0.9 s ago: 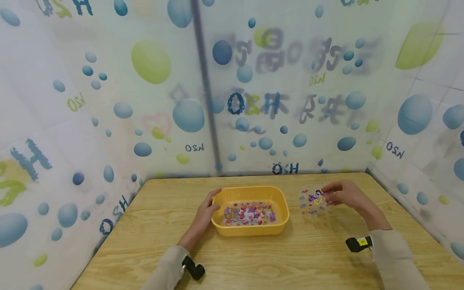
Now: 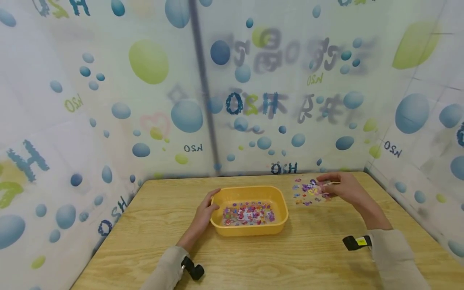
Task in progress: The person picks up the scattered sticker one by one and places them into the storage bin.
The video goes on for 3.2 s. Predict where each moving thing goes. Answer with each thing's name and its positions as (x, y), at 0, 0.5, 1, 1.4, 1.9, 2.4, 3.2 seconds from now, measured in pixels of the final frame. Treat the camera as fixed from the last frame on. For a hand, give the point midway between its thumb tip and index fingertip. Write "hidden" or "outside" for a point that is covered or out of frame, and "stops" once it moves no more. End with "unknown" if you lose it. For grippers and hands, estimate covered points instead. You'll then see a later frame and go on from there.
clear sheet of colorful stickers: (310, 192) (300, 193) (281, 194) (263, 199) (250, 208) (247, 211) (245, 214)
right hand: (314, 184) (305, 185) (285, 185) (265, 187) (249, 196) (247, 200) (254, 211)

